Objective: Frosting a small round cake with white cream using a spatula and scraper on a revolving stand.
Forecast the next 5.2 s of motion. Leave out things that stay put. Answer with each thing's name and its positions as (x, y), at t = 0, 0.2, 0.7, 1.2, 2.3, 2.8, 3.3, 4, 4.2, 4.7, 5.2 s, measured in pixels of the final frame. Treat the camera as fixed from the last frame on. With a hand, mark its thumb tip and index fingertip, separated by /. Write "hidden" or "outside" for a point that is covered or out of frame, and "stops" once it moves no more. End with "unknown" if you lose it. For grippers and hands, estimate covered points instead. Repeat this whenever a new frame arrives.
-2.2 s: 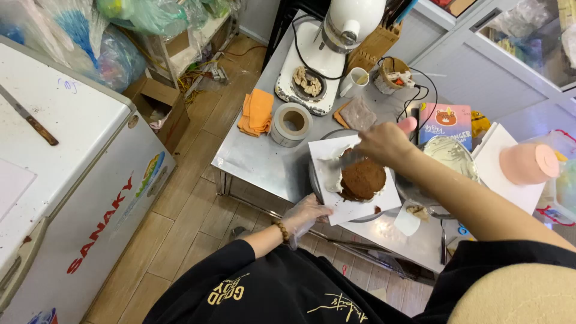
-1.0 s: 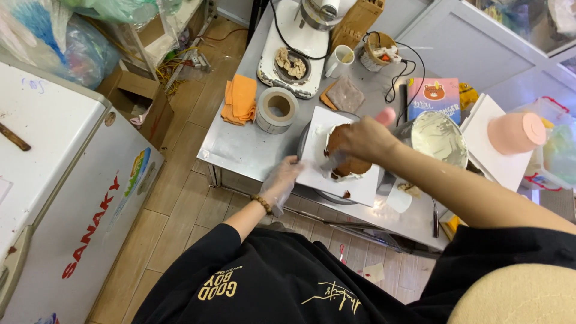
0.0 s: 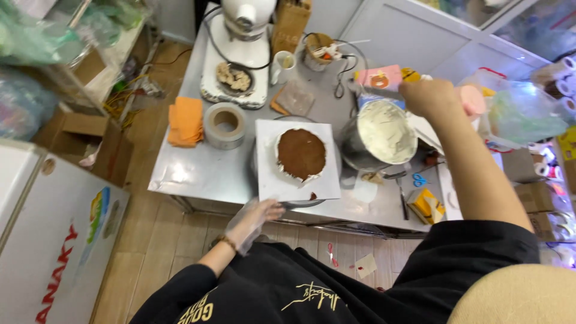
pink-handled metal icing spatula: (396, 95) (413, 123) (397, 131) (418, 119) (300, 134) (303, 157) (297, 146) (300, 140) (303, 147) (307, 143) (318, 147)
small round cake on square white board: (301, 155) (304, 154) (304, 151) (303, 149) (309, 160) (300, 156) (300, 151) (311, 151) (307, 150) (306, 139) (306, 141)
round metal revolving cake stand: (296, 163) (295, 163) (293, 162) (295, 161) (310, 168) (305, 167) (305, 167) (308, 166) (304, 166) stops
left hand: (271, 200)/(272, 201) (280, 208)/(284, 205) (269, 200)/(270, 196) (266, 203)/(266, 186) (279, 203)/(280, 191) (250, 188)/(258, 181) (269, 204)/(271, 187) (279, 192)/(277, 191) (274, 183)/(273, 185) (267, 168)/(257, 172) (268, 175)/(257, 177)
right hand: (414, 96)/(405, 94) (425, 123)/(420, 123) (404, 130)/(399, 132) (435, 127)/(427, 121) (305, 133)/(306, 131) (317, 145)/(316, 150) (312, 137)/(310, 143) (307, 131)/(305, 136) (311, 135)/(312, 142) (319, 131)/(319, 138) (323, 138)/(324, 146)

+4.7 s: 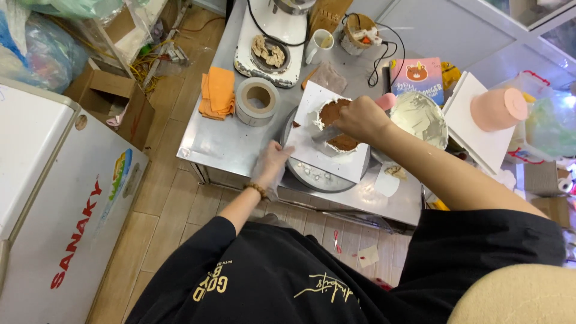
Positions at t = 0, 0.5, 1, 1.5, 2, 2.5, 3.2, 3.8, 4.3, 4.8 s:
pink-handled metal icing spatula: (339, 130) (351, 135) (401, 150) (363, 164) (385, 177) (405, 190) (431, 181) (455, 151) (419, 155) (429, 147)
small round cake on square white board: (337, 126) (338, 127) (328, 133) (331, 135) (338, 140) (344, 139) (344, 139) (337, 140) (338, 136) (342, 134)
round metal revolving cake stand: (325, 148) (325, 151) (311, 156) (316, 157) (316, 157) (316, 157) (316, 157) (309, 156) (309, 153) (317, 153)
left hand: (294, 150)/(282, 153) (296, 157)/(284, 158) (286, 162)/(280, 165) (288, 163)/(282, 174) (296, 141)/(296, 131) (306, 71)/(302, 73) (286, 48)/(281, 32) (298, 134)/(283, 131) (298, 146)/(284, 147) (301, 151)/(292, 154)
right hand: (354, 119)/(353, 126) (358, 127)/(357, 134) (418, 164)/(418, 134) (349, 181)/(349, 189) (374, 187)/(366, 191) (393, 199)/(384, 202) (418, 192)/(412, 191) (464, 159)/(459, 155) (425, 156)/(422, 156) (436, 165)/(432, 151)

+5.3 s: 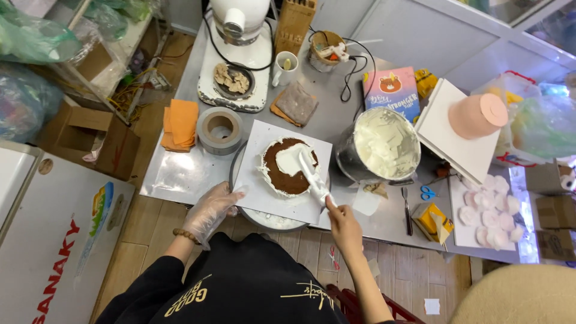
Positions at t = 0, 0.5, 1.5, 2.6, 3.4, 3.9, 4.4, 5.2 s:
pink-handled metal icing spatula: (320, 189) (423, 176) (412, 167) (307, 196) (302, 196) (314, 188) (314, 171) (425, 162)
left hand: (241, 193)/(236, 196) (237, 191)/(232, 194) (244, 184)/(237, 191) (248, 202)/(248, 196) (246, 205)/(245, 200) (244, 204)/(244, 197) (240, 190)/(242, 182) (234, 184)/(235, 188)
right hand: (330, 216)/(325, 199) (435, 185)/(432, 184) (414, 185)/(415, 164) (325, 217)/(315, 207) (315, 220)/(310, 209) (326, 210)/(318, 199) (325, 190)/(320, 180) (434, 168)/(430, 168)

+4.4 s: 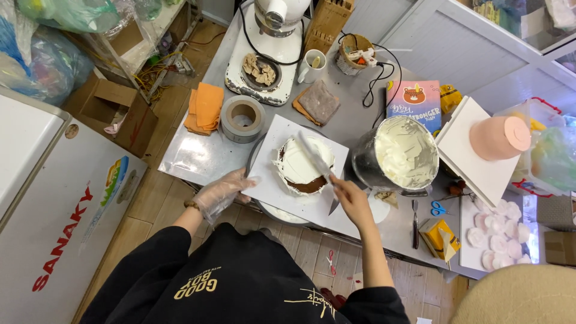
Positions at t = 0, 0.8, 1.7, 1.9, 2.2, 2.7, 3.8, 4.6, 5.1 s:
pink-handled metal icing spatula: (327, 171) (436, 174) (421, 166) (387, 184) (324, 191) (323, 193) (326, 211) (316, 197) (319, 189)
small round cake on square white board: (304, 166) (304, 168) (305, 171) (309, 173) (307, 177) (305, 177) (306, 179) (300, 178) (299, 173)
left hand: (252, 182)/(255, 174) (248, 175)/(248, 179) (252, 178)/(253, 182) (254, 181)/(253, 184) (246, 170)/(246, 172) (258, 187)/(253, 195) (254, 182)/(256, 191) (225, 164)/(233, 173) (203, 151)/(234, 150)
right hand: (336, 191)/(332, 181) (445, 181)/(441, 180) (429, 177)/(427, 175) (403, 213)/(393, 197) (337, 216)/(329, 200) (336, 210)/(327, 198) (339, 224)/(330, 215) (327, 216)/(322, 205) (329, 207)/(325, 199)

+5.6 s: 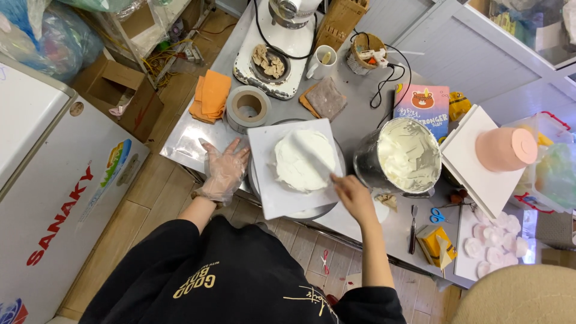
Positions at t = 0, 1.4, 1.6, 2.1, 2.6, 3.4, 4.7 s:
pink-handled metal icing spatula: (329, 174) (329, 211) (326, 209) (321, 209) (387, 179) (467, 214) (431, 182)
small round cake on square white board: (304, 160) (312, 169) (310, 165) (303, 165) stops
left hand: (201, 140)/(239, 136) (221, 143)/(253, 160) (245, 159)/(270, 188) (237, 155)/(266, 174) (220, 146)/(251, 158) (229, 168)/(254, 189) (225, 174)/(250, 181)
right hand: (335, 189)/(331, 181) (332, 236)/(334, 228) (331, 232)/(332, 222) (323, 231)/(325, 221) (385, 204)/(385, 195) (477, 247)/(479, 228) (441, 188)/(437, 191)

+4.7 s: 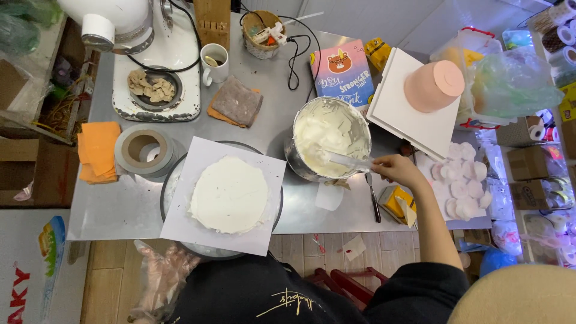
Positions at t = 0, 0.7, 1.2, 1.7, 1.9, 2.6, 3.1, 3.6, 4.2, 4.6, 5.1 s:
pink-handled metal icing spatula: (362, 165) (334, 224) (282, 233) (318, 237) (316, 241) (273, 238) (296, 236) (283, 240) (264, 227) (245, 234) (230, 249)
small round cake on square white board: (229, 195) (232, 193) (232, 195) (236, 189) (231, 192) (229, 197) (236, 196) (235, 196) (220, 207) (229, 202) (226, 202)
round metal revolving cake stand: (221, 200) (222, 203) (229, 207) (231, 201) (227, 203) (224, 204) (228, 201) (223, 201) (208, 212) (218, 207) (217, 206)
left hand: (138, 249)/(176, 239) (141, 247)/(187, 234) (179, 249)/(171, 274) (181, 268)/(191, 247) (189, 284)/(201, 262) (147, 256)/(169, 237) (161, 252)/(179, 244) (134, 240)/(163, 226) (117, 251)/(147, 236) (136, 251)/(162, 238) (100, 236)/(141, 219)
right hand: (373, 169)/(372, 170) (350, 252)/(341, 227) (291, 260)/(288, 239) (323, 261)/(318, 249) (315, 267)/(312, 251) (279, 265)/(278, 245) (302, 259)/(301, 239) (292, 261)/(288, 243) (276, 252)/(270, 237) (253, 264)/(253, 247) (243, 274)/(239, 261)

